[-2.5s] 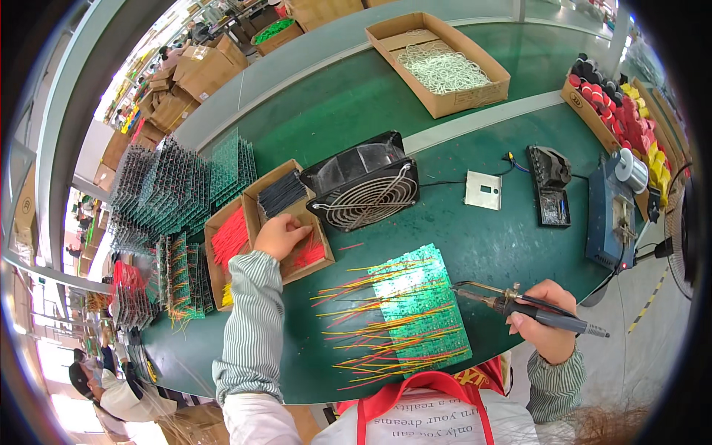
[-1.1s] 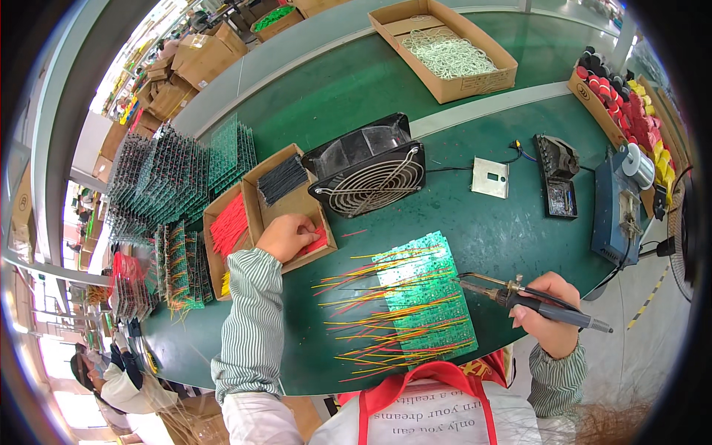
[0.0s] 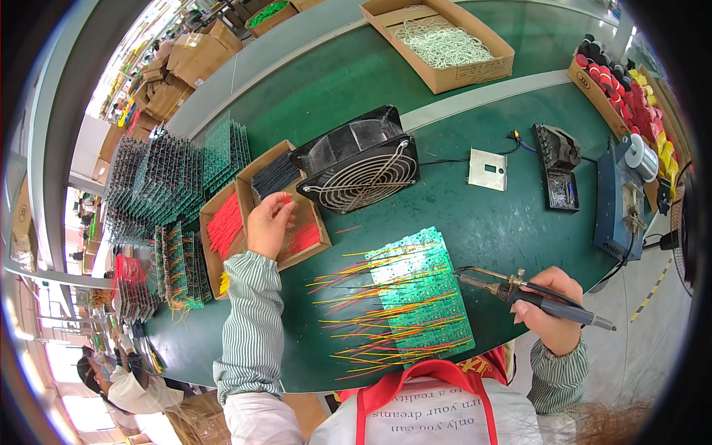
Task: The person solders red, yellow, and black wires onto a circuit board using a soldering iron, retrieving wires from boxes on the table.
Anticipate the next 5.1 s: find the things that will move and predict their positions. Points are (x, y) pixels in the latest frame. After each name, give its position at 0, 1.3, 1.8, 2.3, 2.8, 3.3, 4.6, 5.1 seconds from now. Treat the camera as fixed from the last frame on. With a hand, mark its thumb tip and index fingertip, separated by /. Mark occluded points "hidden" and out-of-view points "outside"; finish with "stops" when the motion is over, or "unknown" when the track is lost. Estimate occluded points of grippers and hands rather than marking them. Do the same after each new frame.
soldering iron: (543, 303) (467, 309) (503, 295) (491, 291) (482, 289) (504, 287) (508, 292) (505, 285)
bunch of short red wires: (285, 201) hidden (362, 273) (364, 272) (362, 274) (333, 268) (322, 280) (377, 268)
left hand: (291, 205)/(292, 201) (452, 343)/(456, 336) (368, 285)/(368, 275) (370, 278)/(365, 271) (369, 278)/(364, 272) (341, 275)/(338, 269) (317, 277)/(317, 271) (385, 268)/(380, 264)
right hand: (519, 305)/(528, 295) (431, 310)/(443, 285) (466, 300)/(475, 278) (449, 296)/(459, 280) (442, 293)/(451, 277) (465, 289)/(474, 277) (476, 292)/(482, 281) (470, 287)/(478, 275)

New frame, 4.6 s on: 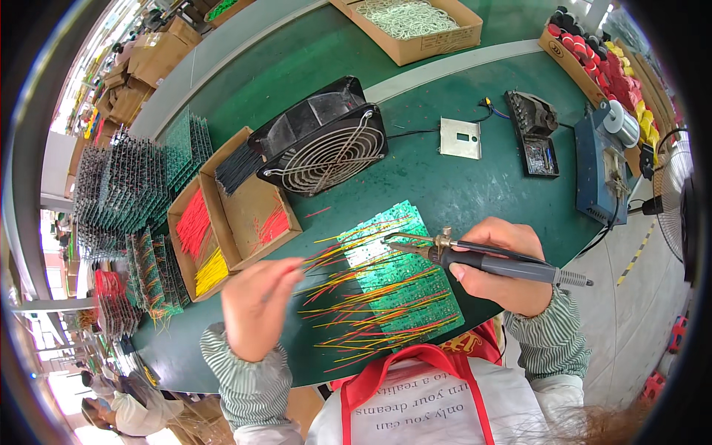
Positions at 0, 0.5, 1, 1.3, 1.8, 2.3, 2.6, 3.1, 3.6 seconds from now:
soldering iron: (495, 265) (491, 257) (486, 254) (494, 254) (489, 254) (490, 255) (504, 253) (510, 254) (505, 249)
bunch of short red wires: (291, 270) (349, 251) (351, 250) (349, 249) (360, 245) (362, 244) (359, 247) (374, 238) (372, 238)
left hand: (285, 269)/(285, 261) (357, 251)/(352, 246) (361, 251)/(355, 246) (357, 250)/(351, 245) (367, 248)/(359, 245) (369, 247)/(360, 245) (361, 246)/(354, 244) (380, 242)/(372, 237) (381, 242)/(373, 238)
right hand: (460, 268)/(466, 255) (453, 263)/(459, 248) (447, 260)/(454, 246) (454, 259)/(462, 243) (448, 259)/(456, 247) (450, 258)/(458, 246) (467, 257)/(474, 245) (473, 256)/(479, 242) (468, 252)/(475, 240)

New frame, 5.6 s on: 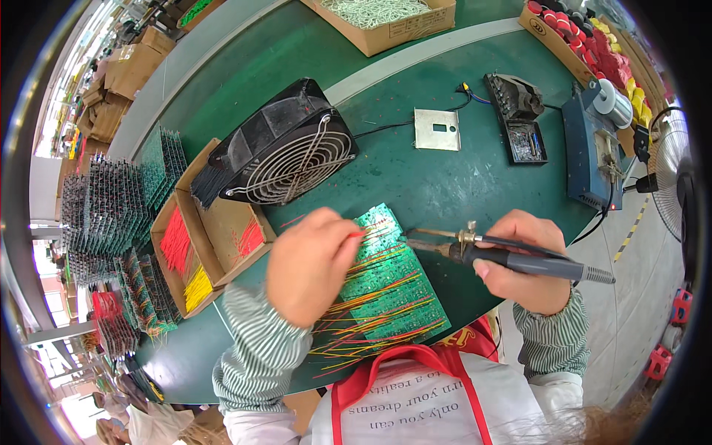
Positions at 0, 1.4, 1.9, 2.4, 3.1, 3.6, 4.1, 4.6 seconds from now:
soldering iron: (517, 260) (484, 295) (484, 293) (505, 288) (508, 285) (523, 283) (526, 282) (483, 328)
bunch of short red wires: (356, 235) (350, 286) (348, 284) (367, 273) (371, 270) (387, 260) (389, 260) (341, 316)
left hand: (358, 245)/(353, 239) (353, 289)/(347, 283) (354, 287)/(349, 283) (368, 278)/(363, 271) (372, 274)/(365, 270) (392, 265)/(384, 260) (392, 265)/(385, 260) (349, 320)/(343, 315)
right hand: (478, 266)/(487, 249) (443, 299)/(452, 285) (442, 299)/(452, 283) (466, 292)/(477, 278) (469, 288)/(480, 274) (486, 285)/(495, 270) (488, 284)/(498, 269) (447, 337)/(455, 322)

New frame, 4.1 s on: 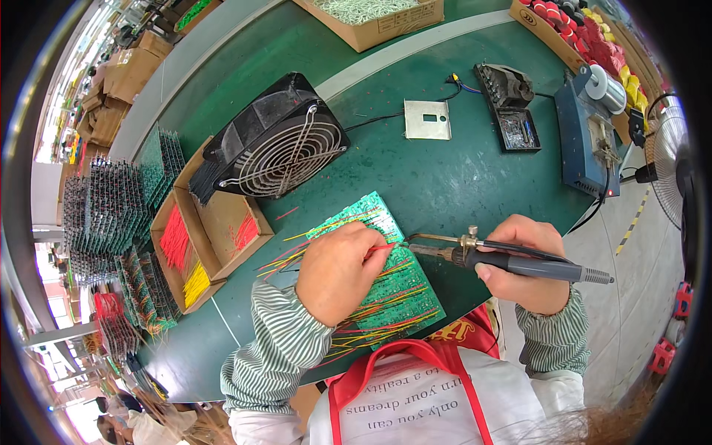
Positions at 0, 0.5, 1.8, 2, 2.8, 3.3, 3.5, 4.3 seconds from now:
soldering iron: (520, 265) (477, 313) (486, 305) (487, 304) (506, 299) (509, 297) (518, 299) (527, 291)
bunch of short red wires: (382, 248) (336, 305) (358, 295) (357, 295) (377, 284) (379, 283) (367, 275) (398, 274)
left hand: (385, 253)/(378, 248) (343, 309)/(338, 304) (361, 298)/(355, 294) (361, 298)/(356, 294) (378, 289)/(372, 284) (379, 288)/(373, 285) (369, 284)/(364, 280) (397, 279)/(390, 277)
right hand: (480, 268)/(490, 253) (440, 323)/(448, 307) (447, 315)/(458, 298) (448, 310)/(456, 296) (471, 303)/(482, 289) (473, 302)/(485, 288) (484, 301)/(496, 287) (492, 295)/(503, 281)

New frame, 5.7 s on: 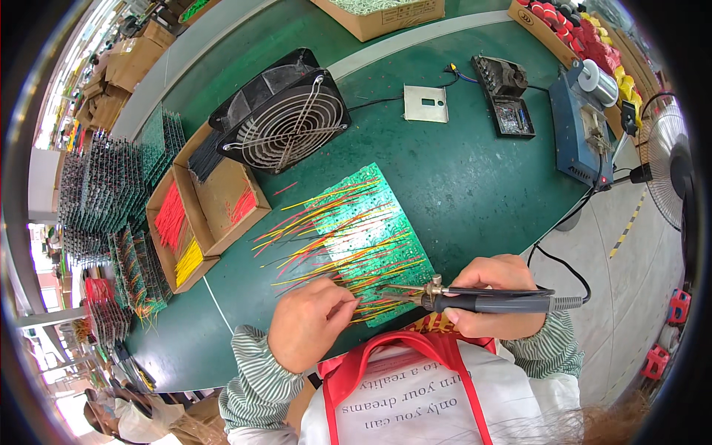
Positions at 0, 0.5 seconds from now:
bunch of short red wires: (348, 301) (370, 294)
left hand: (352, 305)/(347, 302) (373, 298)/(367, 295)

